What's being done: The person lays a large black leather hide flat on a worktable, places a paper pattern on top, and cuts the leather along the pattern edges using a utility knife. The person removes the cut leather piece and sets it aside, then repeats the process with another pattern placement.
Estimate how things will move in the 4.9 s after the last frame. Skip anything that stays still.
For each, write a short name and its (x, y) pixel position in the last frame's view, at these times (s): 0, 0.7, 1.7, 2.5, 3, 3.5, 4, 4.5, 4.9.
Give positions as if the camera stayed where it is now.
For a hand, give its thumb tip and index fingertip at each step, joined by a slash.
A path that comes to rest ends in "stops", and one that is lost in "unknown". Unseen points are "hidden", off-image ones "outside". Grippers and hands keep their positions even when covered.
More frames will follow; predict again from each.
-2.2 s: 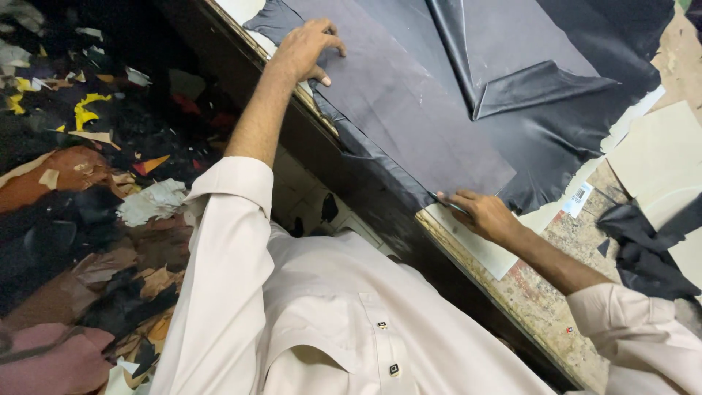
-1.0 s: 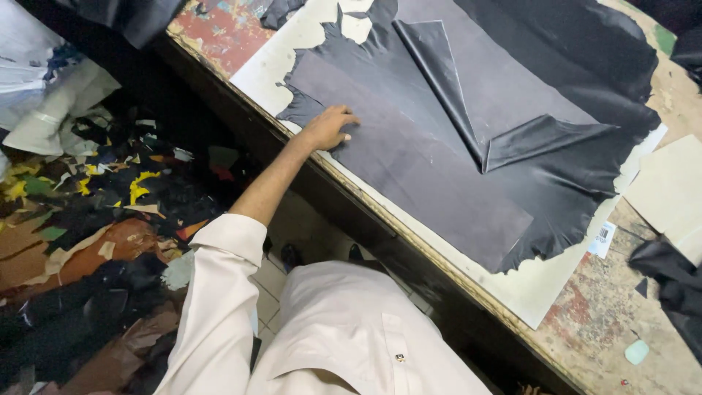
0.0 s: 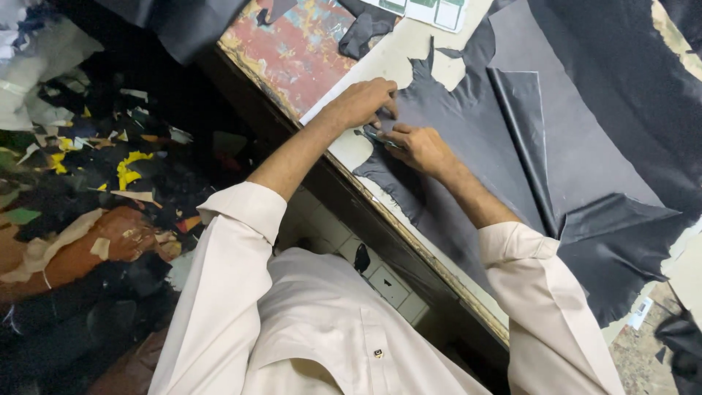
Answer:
teal utility knife: (384, 139) (420, 166) (430, 221) (415, 244) (402, 170) (396, 118) (393, 128) (378, 150) (401, 214)
left hand: (375, 125)/(393, 114) (379, 115)/(391, 112) (380, 125)/(398, 115) (383, 119)/(401, 111) (408, 116)/(414, 115) (414, 111)/(418, 113) (416, 109)/(419, 113) (415, 110)/(412, 112) (409, 106)/(412, 107)
right hand: (390, 152)/(381, 137) (422, 175)/(412, 157) (424, 229)/(431, 211) (412, 246)/(421, 231) (393, 174)/(406, 161) (390, 112)/(401, 107) (387, 126)/(396, 117) (372, 155)/(378, 149) (391, 212)/(398, 201)

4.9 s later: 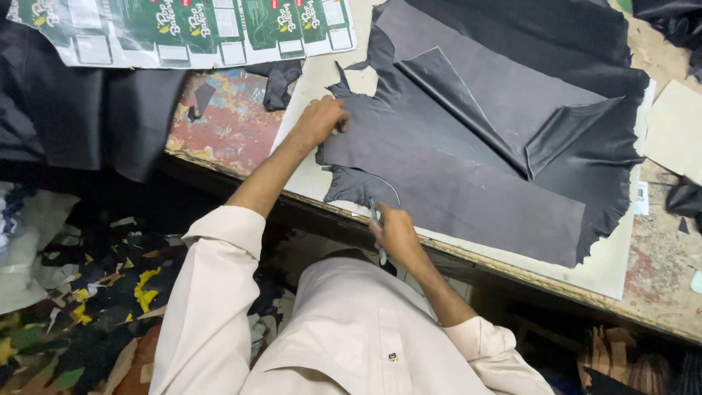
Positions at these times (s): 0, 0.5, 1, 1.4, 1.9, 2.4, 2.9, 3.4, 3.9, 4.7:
teal utility knife: (377, 219) (410, 269) (495, 246) (497, 244) (504, 244) (508, 244) (507, 240) (525, 258) (533, 289) (471, 178)
small curved black leather offcut: (358, 188) (353, 213) hidden hidden hidden hidden hidden hidden hidden hidden
left hand: (338, 127)/(341, 127) (330, 201)/(323, 200) (345, 181)/(338, 165) (388, 172)/(364, 147) (383, 170)/(355, 152) (356, 166)/(343, 156) (360, 163)/(346, 152) (353, 169)/(342, 163) (361, 169)/(352, 163) (357, 165)/(332, 143)
right hand: (368, 222)/(370, 209) (404, 259)/(403, 249) (484, 248)/(499, 236) (485, 246)/(499, 229) (493, 248)/(503, 228) (498, 248)/(507, 227) (499, 245)/(508, 224) (517, 261)/(524, 243) (537, 299)/(535, 278) (478, 188)/(476, 178)

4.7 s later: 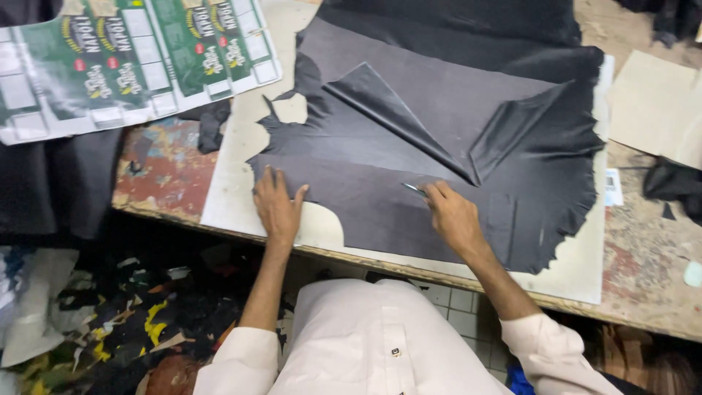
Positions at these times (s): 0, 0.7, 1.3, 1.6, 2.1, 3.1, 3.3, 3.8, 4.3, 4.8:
teal utility knife: (418, 190) (295, 144) (335, 154) (387, 166) (454, 181) (547, 207) (582, 217) (495, 237) (560, 279) (592, 281)
narrow grey pattern with matching leather panel: (384, 208) (384, 208) (384, 208) (384, 208) (384, 208) (384, 208) (384, 208) (384, 201) (395, 204) (494, 242)
left hand: (306, 188)/(277, 169) (317, 188)/(284, 156) (316, 191)/(278, 161) (311, 192)/(274, 163) (308, 194)/(272, 163) (309, 196)/(274, 165) (301, 190)/(270, 165) (284, 170)/(270, 158) (283, 162)/(283, 133) (500, 248)/(514, 204)
right hand: (426, 200)/(423, 190) (293, 154)/(286, 144) (330, 165)/(322, 154) (383, 175)/(375, 166) (447, 188)/(437, 175) (543, 215)/(532, 201) (588, 225)/(576, 210) (480, 239)/(508, 238) (544, 277)/(541, 278) (576, 272)/(586, 266)

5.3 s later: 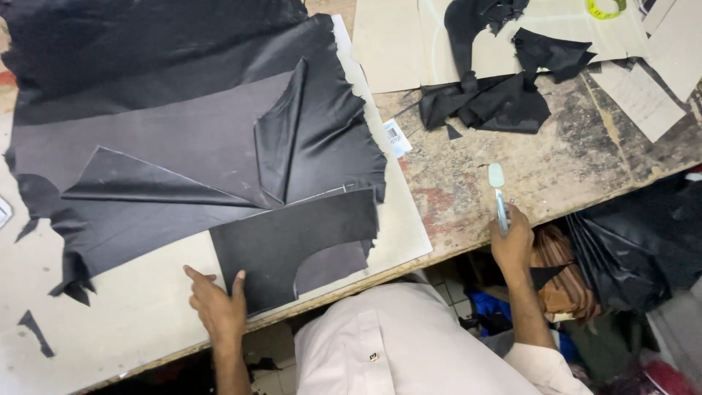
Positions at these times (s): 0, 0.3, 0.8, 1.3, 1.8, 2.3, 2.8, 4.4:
teal utility knife: (501, 212) (510, 179) (511, 179) (511, 178) (511, 178) (519, 174) stops
large black leather hide: (186, 126) (186, 126) (186, 126) (186, 126) (186, 126) (186, 126) (221, 134) (180, 163)
narrow grey pattern with matching leather panel: (291, 247) (334, 248) (611, 169) (628, 121) (586, 118) stops
left hand: (242, 275)/(184, 268) (301, 271)/(269, 217) outside (599, 128)/(600, 105) (594, 376)/(627, 372) (454, 390)/(484, 345) (51, 269)/(12, 280) unknown
right hand: (495, 222)/(502, 204) (513, 186)/(520, 167) (512, 191)/(518, 181) (506, 191)/(528, 178) (514, 184)/(531, 167) (364, 195)/(382, 184) (368, 180)/(381, 172) (375, 234)/(377, 208)

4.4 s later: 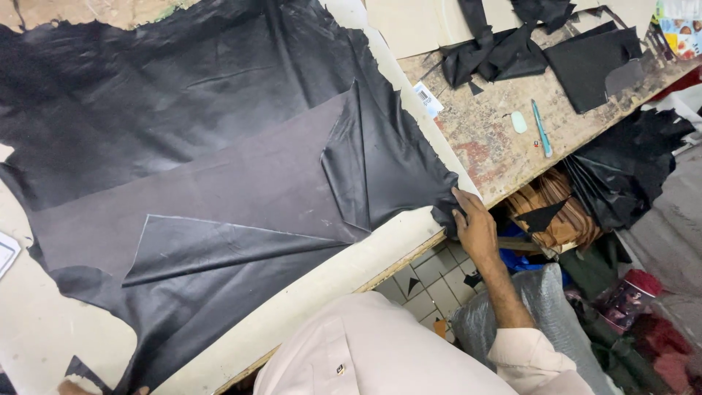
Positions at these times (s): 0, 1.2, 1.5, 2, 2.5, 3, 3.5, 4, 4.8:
large black leather hide: (208, 165) (274, 116) (284, 101) (268, 116) (230, 167) stops
wide grey pattern piece: (219, 197) (219, 197) (219, 197) (219, 197) (230, 190) (249, 202) (259, 210) (251, 229) (277, 236)
right hand: (454, 214)/(456, 189) (382, 227)/(394, 187) (398, 203)/(406, 159) (459, 159)/(460, 138) (327, 202)/(331, 192) (415, 203)/(426, 182) (373, 207)/(377, 182) (389, 215)/(387, 189) (349, 225)/(362, 183)

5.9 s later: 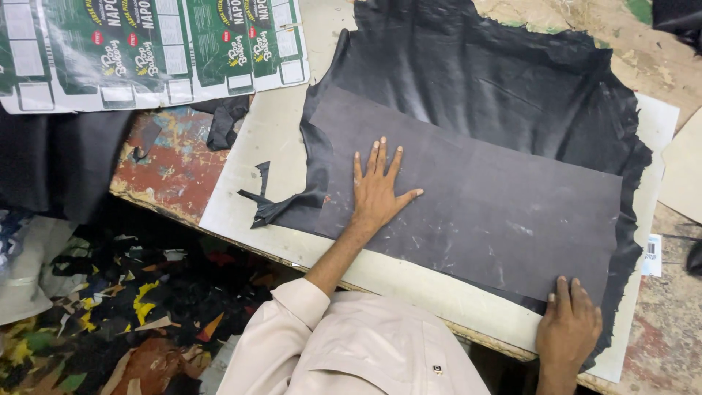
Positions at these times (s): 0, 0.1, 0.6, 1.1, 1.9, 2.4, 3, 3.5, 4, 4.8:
wide grey pattern piece: (466, 203) (466, 203) (448, 203) (448, 203) (483, 190) (492, 193) (444, 160) (479, 173) (468, 187) (464, 202)
left hand: (421, 190)/(397, 144) (412, 179)/(388, 138) (314, 133)/(308, 108) (323, 132)/(303, 106) (471, 185)/(430, 149) (513, 235)/(525, 181) (499, 107)/(464, 87) (490, 195)/(483, 143) (496, 201)/(450, 168) (485, 214)/(443, 183)
right hand: (559, 302)/(567, 287) (550, 300)/(566, 286) (531, 327)/(559, 300) (571, 337)/(575, 311) (580, 329)/(585, 304) (607, 308)/(611, 291) (676, 341)/(691, 324) (643, 330)/(649, 317) (643, 336)/(647, 322) (604, 325)/(598, 321)

